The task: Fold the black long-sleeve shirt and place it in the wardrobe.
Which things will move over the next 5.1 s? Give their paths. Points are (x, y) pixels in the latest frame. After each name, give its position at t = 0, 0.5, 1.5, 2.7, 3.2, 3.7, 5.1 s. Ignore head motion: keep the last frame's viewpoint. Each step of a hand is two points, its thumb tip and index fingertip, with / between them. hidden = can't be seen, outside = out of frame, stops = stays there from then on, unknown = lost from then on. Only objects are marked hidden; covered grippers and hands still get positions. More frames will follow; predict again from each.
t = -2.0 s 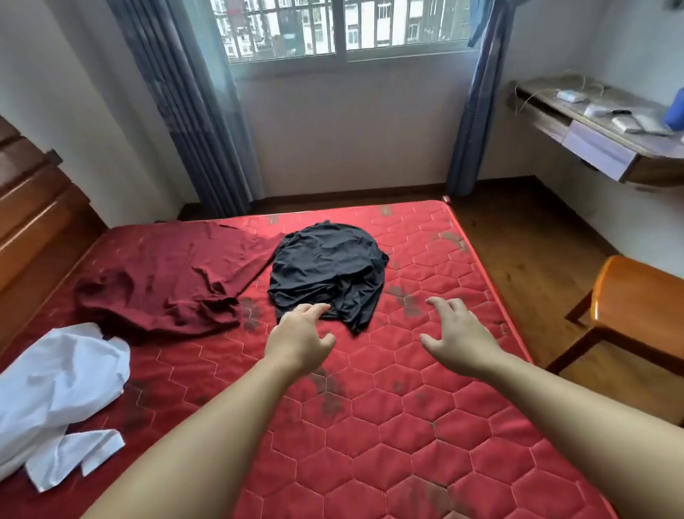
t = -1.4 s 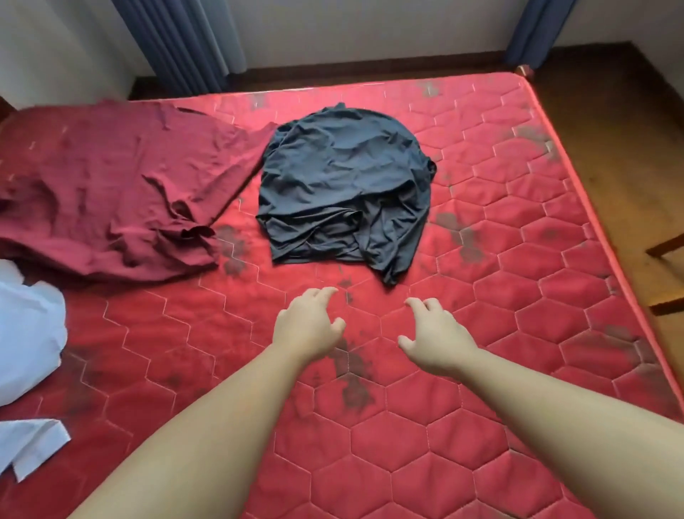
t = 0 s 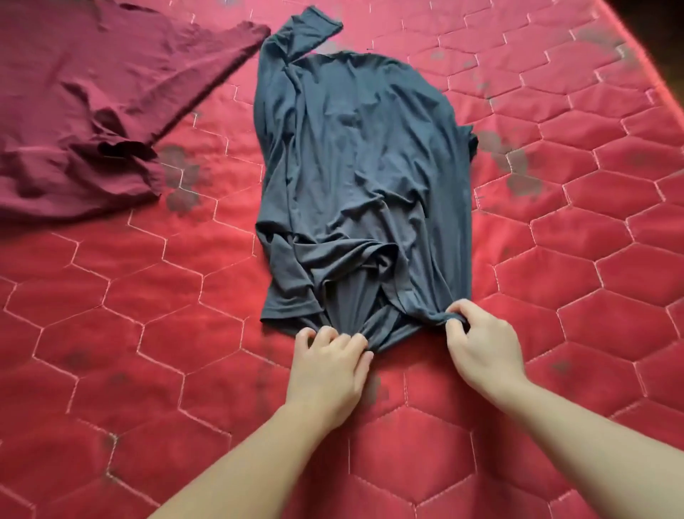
black long-sleeve shirt: (366, 193) (352, 370) (290, 438) (268, 510) outside outside hidden
left hand: (368, 353)/(358, 360) (333, 495)/(316, 487) outside/(334, 469) outside (404, 507)/(348, 418) (266, 461)/(279, 414) unknown
right hand: (453, 321)/(444, 318) outside outside (387, 464)/(396, 456) outside outside unknown

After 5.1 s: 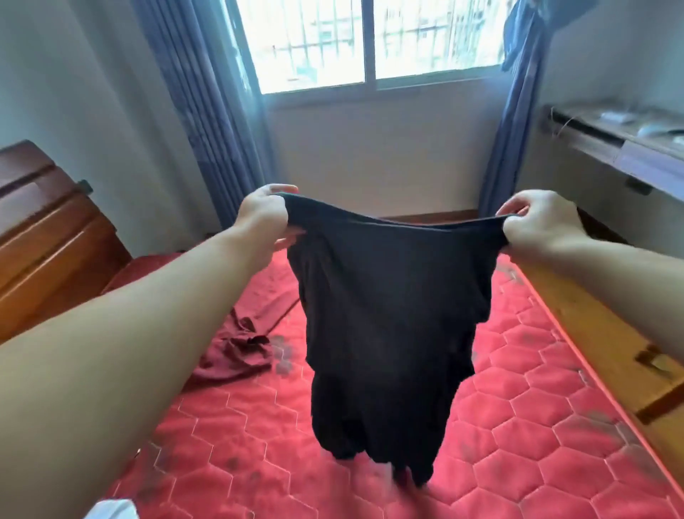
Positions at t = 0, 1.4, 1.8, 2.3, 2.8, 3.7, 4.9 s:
black long-sleeve shirt: (390, 326) (390, 317) (374, 198) (394, 403) (401, 452) (397, 458) (404, 441)
left hand: (278, 213)/(301, 192) (282, 200)/(304, 189) (272, 188)/(269, 151) (338, 501)/(324, 472) outside outside/(412, 510) (499, 464)/(494, 442)
right hand: (518, 224)/(497, 219) (506, 183)/(481, 170) (500, 144)/(481, 134) (475, 506)/(470, 473) outside outside/(505, 500) (567, 483)/(569, 497)

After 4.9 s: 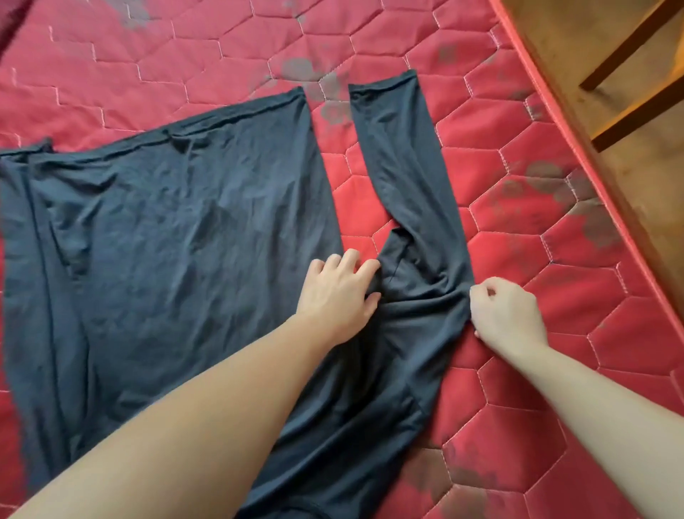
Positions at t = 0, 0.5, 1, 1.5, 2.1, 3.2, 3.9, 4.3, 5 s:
black long-sleeve shirt: (214, 300) (225, 274) (227, 267) (155, 291) (175, 297) (167, 275) (154, 269) (172, 293) (183, 336)
left hand: (380, 289)/(375, 256) (385, 284)/(367, 229) (381, 288)/(369, 231) (226, 177)/(273, 174) (241, 265)/(230, 224) (236, 270)/(220, 234) (237, 271)/(221, 235) (231, 266)/(217, 229) (356, 350)/(336, 378)
right hand: (480, 288)/(479, 306) (444, 202)/(441, 214) (429, 128)/(432, 132) (173, 114)/(190, 129) (271, 175)/(277, 162) (194, 157)/(224, 158) (161, 61)/(163, 72) (255, 144)/(263, 137) (335, 289)/(341, 293)

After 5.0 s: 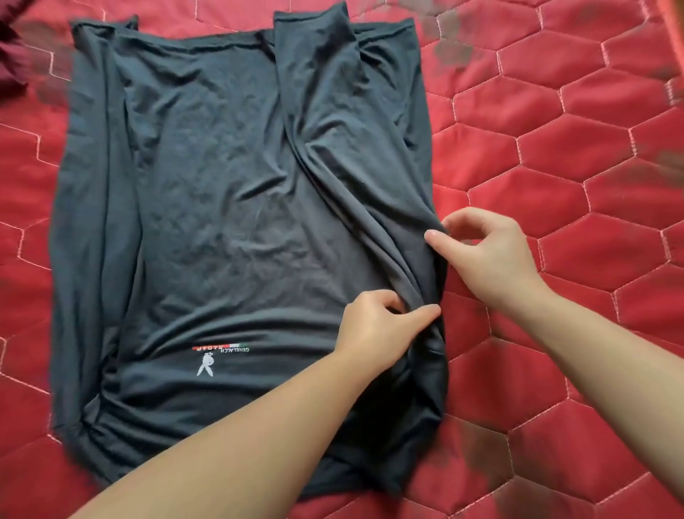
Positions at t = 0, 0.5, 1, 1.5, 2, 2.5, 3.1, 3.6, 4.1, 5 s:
black long-sleeve shirt: (251, 246) (261, 252) (261, 248) (256, 243) (255, 247) (250, 250) (270, 252) (231, 264) (248, 259) (279, 239)
left hand: (438, 305)/(406, 332) (407, 377)/(423, 369) (406, 381)/(411, 375) (392, 356)/(410, 357) (408, 417)/(396, 384) (323, 390)/(340, 401) (86, 400)/(74, 383) (68, 414)/(65, 375) (122, 438)/(156, 375) (150, 209)/(142, 185)
right hand: (427, 233)/(436, 238) (443, 250)/(459, 255) (446, 245)/(456, 251) (419, 438)/(429, 436) (419, 500)/(425, 490) (321, 362)/(328, 312) (222, 469)/(213, 423) (122, 432)/(152, 434) (162, 266)/(164, 284) (182, 255)/(184, 288)

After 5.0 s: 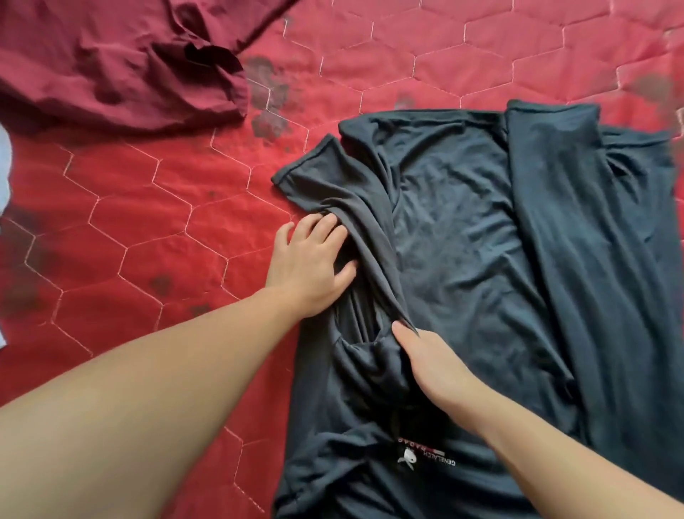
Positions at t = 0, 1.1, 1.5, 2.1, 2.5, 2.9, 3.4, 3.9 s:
black long-sleeve shirt: (481, 321) (464, 297) (453, 279) (419, 242) (478, 282) (463, 261) (469, 264) (449, 260)
left hand: (352, 263)/(339, 234) (336, 280)/(315, 247) (309, 256)/(310, 217) (300, 260)/(298, 221) (288, 261)/(295, 222) (291, 261)/(297, 222) (294, 259)/(298, 221) (299, 253)/(296, 218)
right hand: (389, 322)/(389, 358) (496, 124)/(466, 151) (376, 124)/(388, 131) (342, 105)/(333, 100) (453, 145)/(476, 134) (412, 74)/(427, 71) (444, 159)/(458, 125) (412, 146)/(418, 112)

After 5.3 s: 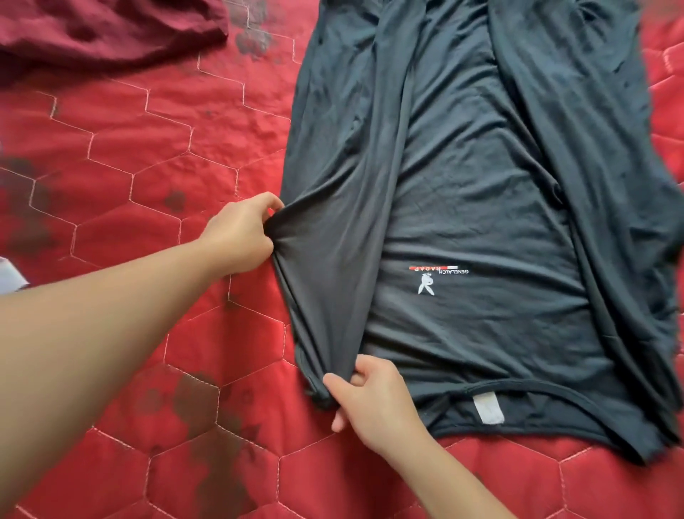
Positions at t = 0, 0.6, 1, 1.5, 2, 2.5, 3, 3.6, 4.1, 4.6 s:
black long-sleeve shirt: (470, 209) (477, 231) (497, 222) (526, 303) (551, 242) (518, 164) (486, 144) (471, 150) (466, 164) (480, 132)
left hand: (258, 238)/(284, 215) (448, 434)/(415, 405) (403, 452)/(409, 430) (433, 518)/outside (430, 356)/(433, 355) (413, 45)/(413, 55) (447, 67)/(434, 23) (411, 77)/(393, 36) (412, 57)/(374, 28) (449, 197)/(446, 160)
right hand: (332, 377)/(332, 387) (528, 438)/(527, 398) (644, 462)/(629, 448) outside outside outside (529, 50)/(545, 5) (509, 90)/(518, 54) (513, 57)/(538, 21) (517, 195)/(510, 159)

